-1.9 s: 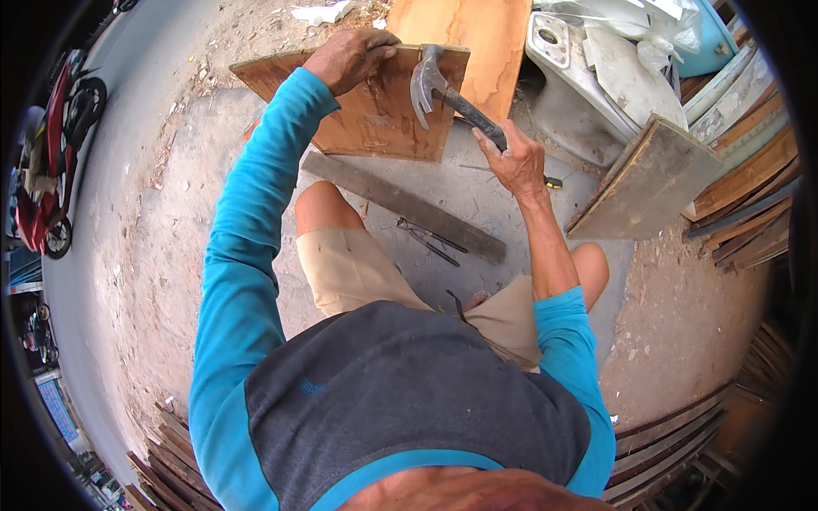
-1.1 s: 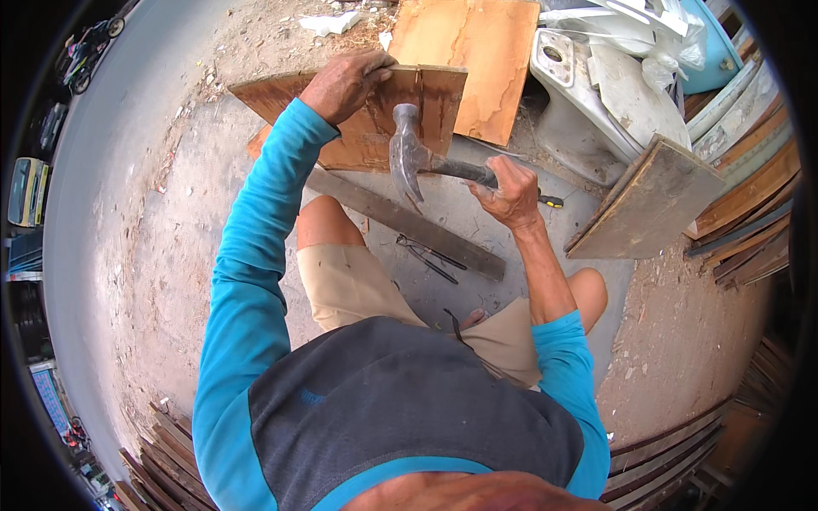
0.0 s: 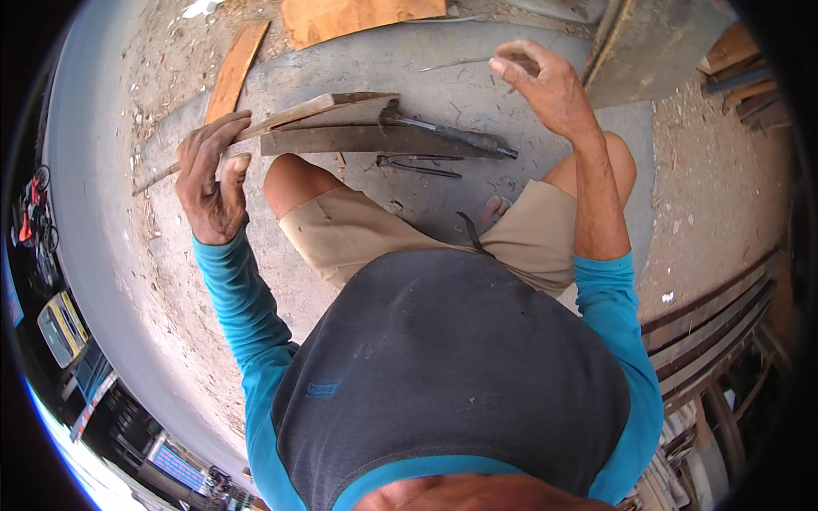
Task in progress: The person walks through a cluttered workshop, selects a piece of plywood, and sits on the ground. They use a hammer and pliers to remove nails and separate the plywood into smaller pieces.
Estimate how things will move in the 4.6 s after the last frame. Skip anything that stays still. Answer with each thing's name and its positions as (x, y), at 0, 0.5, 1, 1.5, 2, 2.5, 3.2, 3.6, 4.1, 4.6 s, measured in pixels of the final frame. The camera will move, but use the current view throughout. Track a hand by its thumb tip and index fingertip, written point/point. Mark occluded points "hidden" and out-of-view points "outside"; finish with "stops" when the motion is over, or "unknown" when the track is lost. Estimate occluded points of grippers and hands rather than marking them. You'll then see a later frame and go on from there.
metal pincer pliers: (417, 164) (417, 164) (417, 164) (417, 164) (417, 164) (422, 162) (410, 172) (448, 160) (435, 177) (407, 161)
plywood panel with one dark grey face: (288, 121) (284, 144) (267, 154) (282, 148) (282, 134) (268, 138) (291, 121) (304, 127) (329, 123) (326, 121)
left hand: (252, 146)/(242, 125) (150, 188)/(136, 210) (136, 170)/(144, 168) (151, 112)/(150, 104) (162, 89)/(163, 74) (150, 113)/(153, 101) (157, 77)/(159, 73) (172, 47)/(176, 28) (195, 10)/(185, 5) (194, 12)/(183, 11)
right hand: (496, 62)/(504, 53) (556, 204)/(573, 200) (580, 173)/(580, 171) (424, 176)/(428, 160) (420, 195)/(418, 179) (422, 181)/(418, 172) (419, 190)/(421, 178) (463, 165)/(460, 160) (523, 201)/(469, 160) (544, 149)/(430, 147)

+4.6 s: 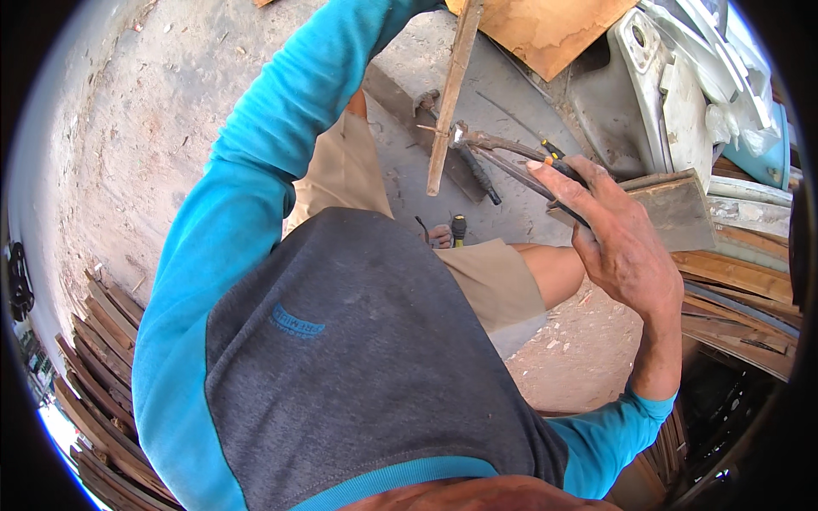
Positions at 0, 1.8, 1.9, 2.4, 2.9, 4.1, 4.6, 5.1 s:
metal pincer pliers: (514, 160) (432, 155) (436, 159) (431, 166) stops
plywood panel with one dark grey face: (458, 70) (425, 58) (418, 68) (410, 46) outside (646, 178) (636, 230) (648, 220)
right hand: (590, 229)/(542, 168) (416, 164)/(418, 185) (426, 170)/(430, 190) (470, 136)/(470, 132) (483, 110)/(466, 111) (589, 234)/(572, 228) (586, 206)/(581, 198) (580, 181)/(571, 171)

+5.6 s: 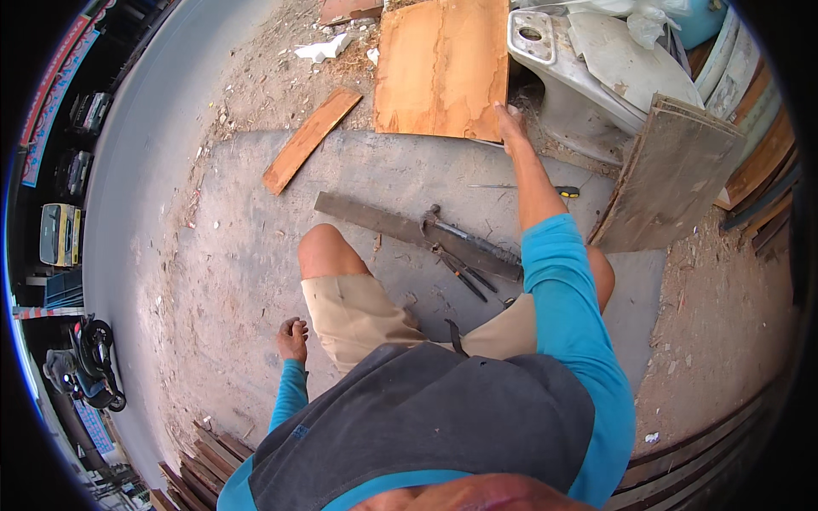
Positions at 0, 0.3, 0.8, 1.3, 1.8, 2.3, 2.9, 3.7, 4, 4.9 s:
metal pincer pliers: (461, 270) (461, 270) (461, 270) (461, 270) (461, 270) (461, 270) (461, 270) (486, 258) (488, 246) (564, 255)
light orange stained plywood panel: (442, 69) (433, 68) (387, 79) (406, 144) (376, 178) (298, 231) (304, 312) (352, 293) (373, 302) (401, 284)
left hand: (296, 321)/(298, 318) (333, 364)/(334, 363) (308, 207)/(342, 206) (375, 202)/(389, 190) (352, 218)/(361, 212) (252, 294)/(265, 282) (263, 371)/(273, 360) (332, 351)/(351, 349) (345, 365)/(364, 357) (403, 360)/(404, 378)
right hand: (494, 107)/(504, 111) (478, 88)/(480, 87) (400, 109)/(402, 101) (411, 183)/(414, 182) (493, 203)/(472, 210) (413, 238)/(398, 240) (388, 281)/(383, 295) (491, 256)/(499, 243) (506, 235)/(521, 225) (574, 246)/(582, 224)

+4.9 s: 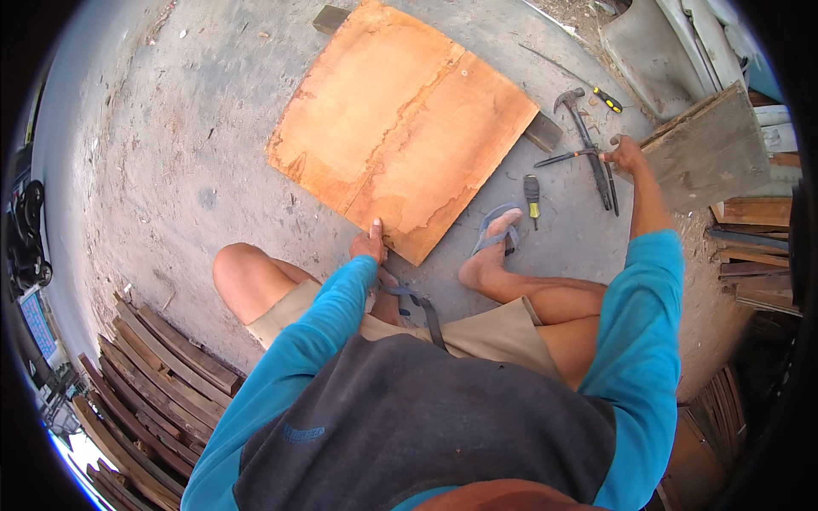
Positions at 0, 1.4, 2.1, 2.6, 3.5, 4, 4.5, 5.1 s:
claw hammer: (588, 143) (590, 143) (655, 88) (530, 45) (418, 27) (418, 35) (423, 33) (427, 30)
metal pincer pliers: (592, 161) (583, 135) stops
light orange stained plywood panel: (399, 125) (423, 139) (430, 136) (432, 130) (423, 139) stops
left hand: (377, 218)/(367, 243) (326, 82)/(316, 88) (346, 46)/(340, 52) (360, 40)/(358, 55) stops
right hand: (604, 157)/(616, 143) (581, 131)/(590, 124) (655, 80)/(657, 77) (514, 26)/(514, 29) (401, 23)/(412, 33) (407, 29)/(419, 38) (403, 25)/(418, 36) (410, 24)/(423, 34)

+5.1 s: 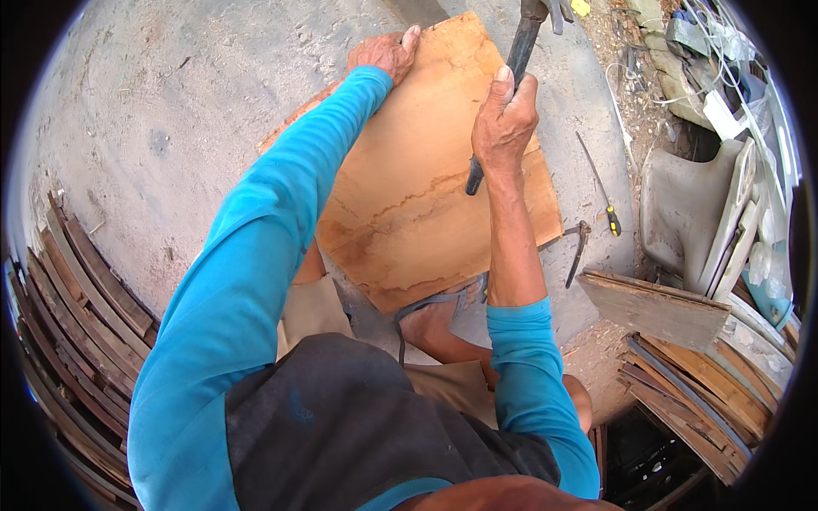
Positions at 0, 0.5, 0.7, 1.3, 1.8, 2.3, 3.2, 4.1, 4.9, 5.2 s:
claw hammer: (510, 84) (490, 83) (510, 81) (509, 83) (528, 86) (504, 99) (479, 163) (506, 83) (533, 73) (564, 78)
light orange stained plywood panel: (422, 179) (423, 178) (420, 178) (422, 178) (419, 178) (419, 180) (432, 161) (445, 169) (446, 167) (455, 164)
left hand: (416, 32)/(401, 44) (424, 31)/(408, 44) (417, 37)/(401, 47) (420, 23)/(402, 35) (419, 31)/(402, 46) (424, 31)/(406, 44) (404, 20)/(369, 36) (428, 21)/(399, 40) (430, 24)/(404, 42) (431, 26)/(407, 44)
right hand: (499, 71)/(502, 84) (486, 77)/(496, 91) (500, 75)/(497, 92) (496, 60)/(502, 76) (487, 107)/(484, 117) (481, 114)/(481, 124) (468, 172)/(469, 179) (498, 74)/(507, 87) (531, 57)/(520, 75) (551, 60)/(552, 77)

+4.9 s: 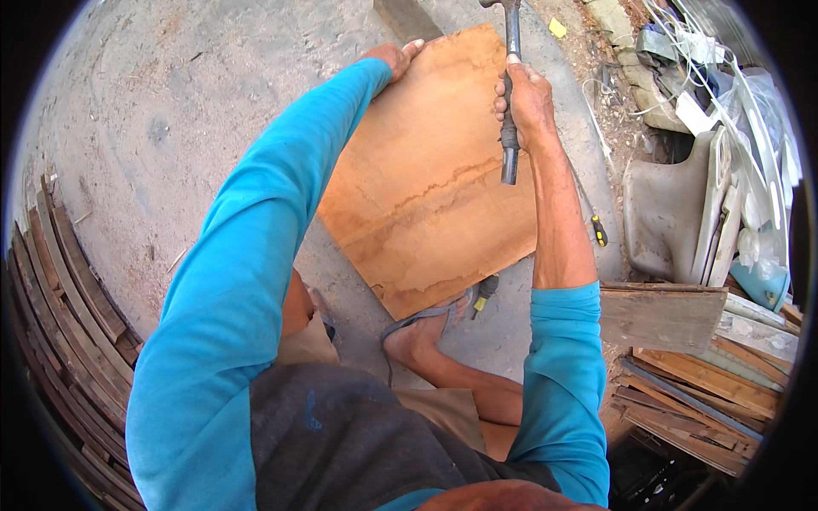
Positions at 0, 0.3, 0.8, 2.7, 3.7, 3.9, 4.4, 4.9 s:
claw hammer: (513, 74) (540, 78) (544, 69) (517, 65) (569, 165) (569, 278) (534, 287) hidden
light orange stained plywood panel: (432, 179) (441, 175) (441, 175) (423, 181) (419, 178) (424, 190) (399, 203) (495, 203)
left hand: (421, 42)/(395, 61) (421, 43)/(398, 62) (420, 44)/(400, 65) (409, 46)/(384, 60) (401, 41)/(377, 56) (408, 45)/(379, 48) (398, 24)/(372, 22) outside
right hand: (511, 59)/(502, 77) (529, 62)/(530, 79) (528, 63)/(536, 78) (501, 74)/(515, 73) (549, 187)/(559, 191) (554, 280)/(560, 288) (508, 243)/(507, 254) (579, 267)/(567, 255)

